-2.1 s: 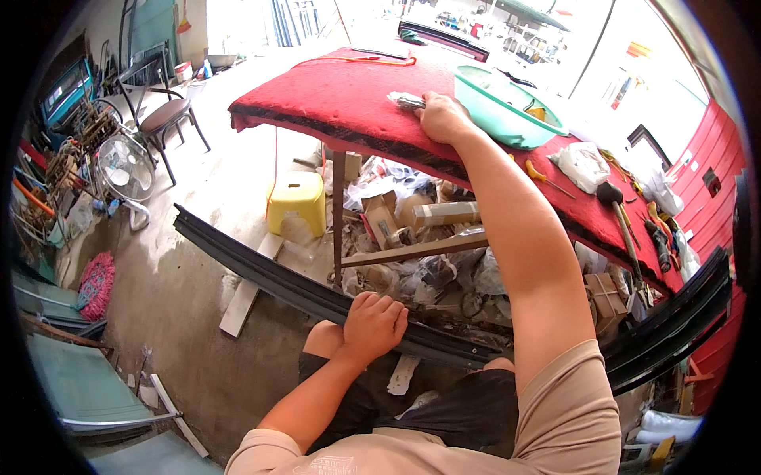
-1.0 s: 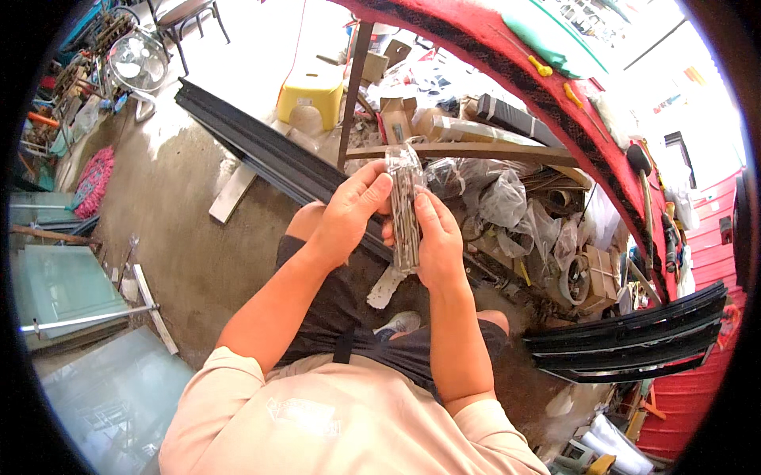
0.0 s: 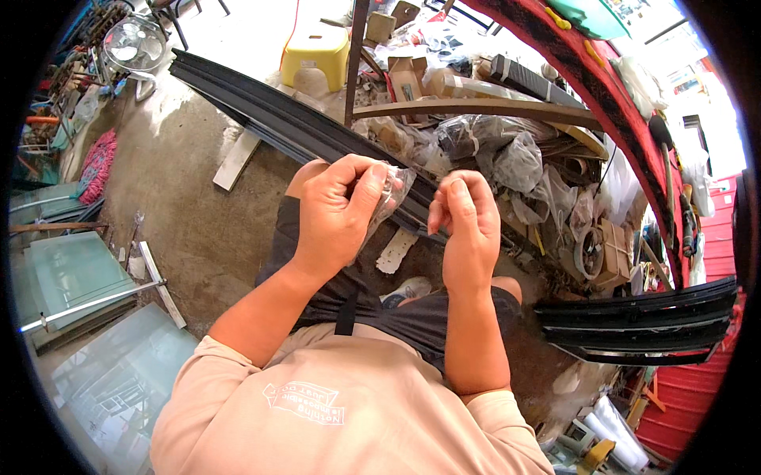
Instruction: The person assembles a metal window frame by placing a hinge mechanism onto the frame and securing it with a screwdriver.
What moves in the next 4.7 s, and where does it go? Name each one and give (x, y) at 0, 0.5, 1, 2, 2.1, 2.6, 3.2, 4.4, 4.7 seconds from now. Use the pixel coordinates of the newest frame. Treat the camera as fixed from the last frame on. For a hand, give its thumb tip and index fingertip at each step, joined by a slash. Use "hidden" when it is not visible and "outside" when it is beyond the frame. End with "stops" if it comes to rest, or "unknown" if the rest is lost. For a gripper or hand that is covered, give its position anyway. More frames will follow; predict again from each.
clear plastic wrapper: (394, 192) (389, 211) (382, 228) (387, 243) (380, 237) (377, 262) (384, 252) (372, 275) (375, 279)
folded steel window hinge: (386, 204) (386, 225) (378, 239) (381, 252) (373, 251) (371, 274) (374, 264) (369, 283) (371, 287)
left hand: (381, 168)/(391, 177) (386, 185)/(393, 190) (390, 180)/(393, 188) (408, 186)/(406, 205) (394, 181)/(398, 200) (388, 203)/(395, 215) (387, 224)/(391, 228) (390, 227)/(394, 241) (391, 230)/(398, 245)
right hand: (450, 181)/(439, 190) (407, 197)/(403, 203) (407, 192)/(399, 199) (410, 214)/(417, 225) (419, 217)/(420, 219) (402, 225)/(399, 229) (407, 222)/(404, 234) (394, 248)/(403, 256) (397, 255)/(405, 260)

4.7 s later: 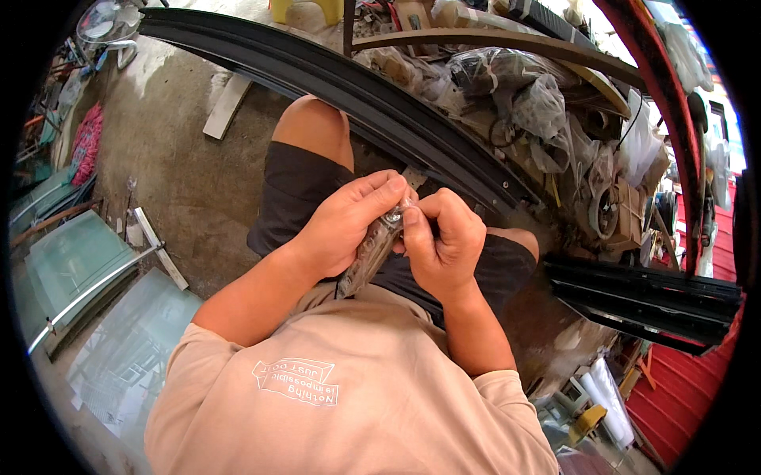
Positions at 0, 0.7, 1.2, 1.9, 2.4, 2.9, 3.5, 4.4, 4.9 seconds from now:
clear plastic wrapper: (378, 241) (360, 247) (368, 252) (372, 238) (380, 227) (370, 235) (362, 250) (350, 249) (347, 256)
folded steel window hinge: (373, 252) (360, 263) (366, 265) (370, 245) (368, 243) (366, 241) (359, 256) (348, 257) (345, 264)
left hand: (399, 181)/(407, 200) (372, 216)/(389, 209) (376, 222)/(388, 215) (376, 206)/(379, 211) (383, 220)/(375, 217) (374, 203)/(374, 212) (382, 196)/(384, 212) (368, 167)/(369, 183) (367, 183)/(370, 197)
right hand: (405, 211)/(415, 218) (390, 221)/(395, 205) (408, 212)/(401, 220) (403, 208)/(391, 216) (400, 207)/(391, 214) (386, 212)/(385, 220) (386, 220)/(397, 224) (365, 234)/(392, 242) (366, 248)/(387, 254)

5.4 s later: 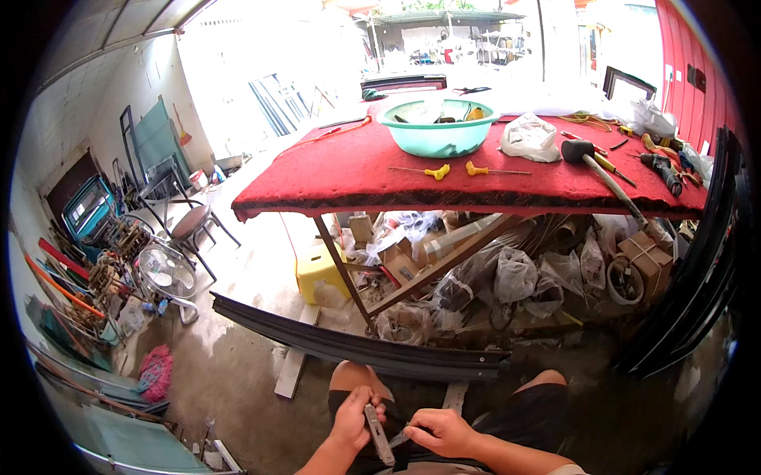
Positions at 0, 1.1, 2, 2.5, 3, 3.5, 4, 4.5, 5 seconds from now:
clear plastic wrapper: (392, 442) (396, 417) (392, 414) (386, 390) (396, 400) (401, 400) (419, 411) stops
folded steel window hinge: (379, 436) (376, 399) (392, 407) (392, 394) (396, 395) (393, 399) (405, 407) (396, 408) (367, 394)
folded steel window hinge: hidden hidden hidden hidden (388, 398) (385, 398) (397, 408) (388, 409) (364, 399)
left hand: (364, 387)/(369, 397) (342, 355)/(351, 363) (363, 370)/(376, 376) (395, 389)/(401, 383) (394, 391)/(385, 369) (397, 397)/(389, 371) (409, 414)/(400, 375) (392, 409)/(400, 389) (344, 392)/(352, 378)
right hand: (406, 429)/(411, 431) (414, 403)/(417, 397) (400, 406)/(405, 407) (409, 395)/(414, 398) (417, 390)/(423, 393) (407, 390)/(413, 386) (422, 382)/(420, 394) (418, 383)/(417, 399) (431, 402)/(440, 408)

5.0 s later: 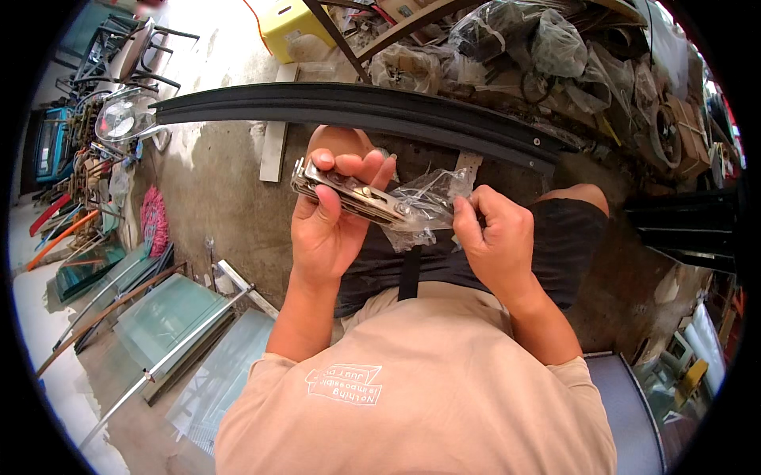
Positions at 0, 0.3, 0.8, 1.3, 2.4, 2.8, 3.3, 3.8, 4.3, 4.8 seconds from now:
clear plastic wrapper: (430, 204) (443, 230) (447, 118) (382, 147) hidden hidden hidden hidden hidden hidden
folded steel window hinge: (354, 194) (314, 164) (347, 186) (356, 183) (398, 191) (402, 185) (410, 192) (411, 195) stops
folded steel window hinge: (350, 204) (310, 175) (342, 195) (351, 193) (386, 204) (377, 202) (366, 202) (376, 205) (376, 204) (370, 196)
left hand: (314, 195)/(325, 165) (259, 166)/(265, 138) (307, 170)/(317, 148) (328, 170)/(331, 139) (388, 186)/(387, 153) (364, 169)/(379, 149) (353, 163)/(367, 149) (380, 183)/(389, 162) (399, 194)/(401, 176) (396, 197)/(394, 178)
right hand: (458, 200)/(470, 212) (452, 222)/(469, 230) (475, 80)/(482, 72) (430, 99)/(431, 81) (419, 214)/(428, 199) (432, 208)/(428, 205) (452, 193)/(427, 192) (419, 219)/(419, 210) (419, 217)/(418, 223) (417, 219)/(417, 216)

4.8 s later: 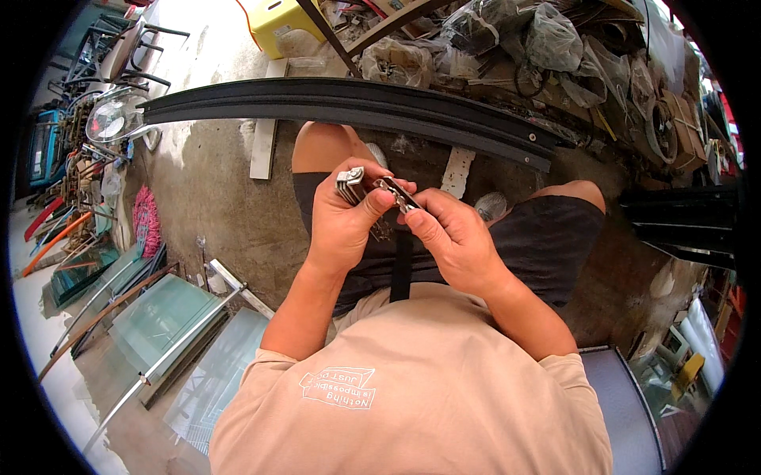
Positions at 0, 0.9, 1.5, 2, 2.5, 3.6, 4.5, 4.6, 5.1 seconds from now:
folded steel window hinge: (402, 196) (404, 199) (419, 196) (438, 194) (474, 211) (506, 189) (483, 166) stops
folded steel window hinge: (358, 195) (360, 193) (368, 195) (329, 171) outside hidden hidden hidden hidden
left hand: (385, 196)/(384, 175) (393, 198)/(392, 179) (409, 199)/(401, 159) (369, 164)/(361, 161) unknown
right hand: (407, 218)/(408, 214) (413, 217)/(419, 220) (424, 212)/(422, 214) (445, 210)/(437, 218) (482, 215)/(466, 208) (529, 175)/(486, 171) (481, 183)/(491, 170) (482, 184)/(492, 168) (482, 190)/(491, 165)

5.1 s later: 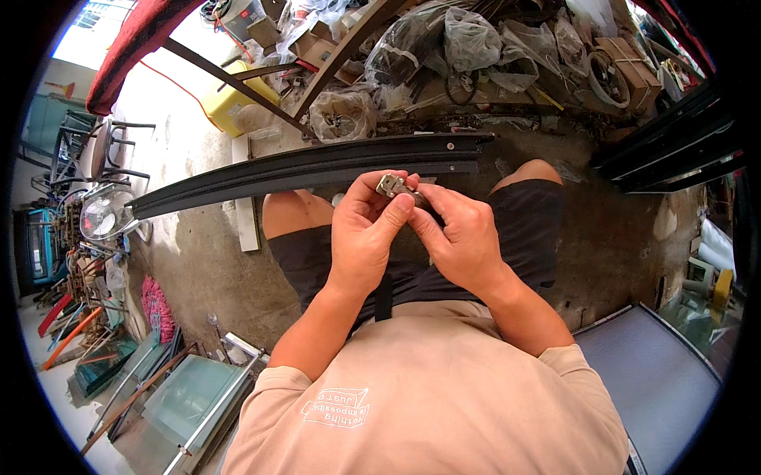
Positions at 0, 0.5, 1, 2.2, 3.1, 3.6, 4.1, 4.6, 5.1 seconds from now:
folded steel window hinge: (404, 192) (401, 195) (405, 204) (406, 224) (406, 227) (404, 203) (403, 199) (401, 195) (387, 189)
left hand: (407, 197)/(404, 176) (406, 201)/(400, 183) (385, 205)/(395, 186) (369, 197)/(388, 198) (368, 198)/(386, 200) (392, 211)/(400, 186) (398, 204)/(406, 188) (385, 194)/(398, 181) (383, 190)/(387, 177)
right hand: (410, 210)/(414, 185) (409, 215)/(413, 190) (410, 217)/(408, 210) (416, 225)/(404, 234) (415, 226)/(404, 237) (410, 219)/(411, 213) (405, 211)/(411, 200) (400, 207)/(408, 186) (396, 203)/(401, 189)

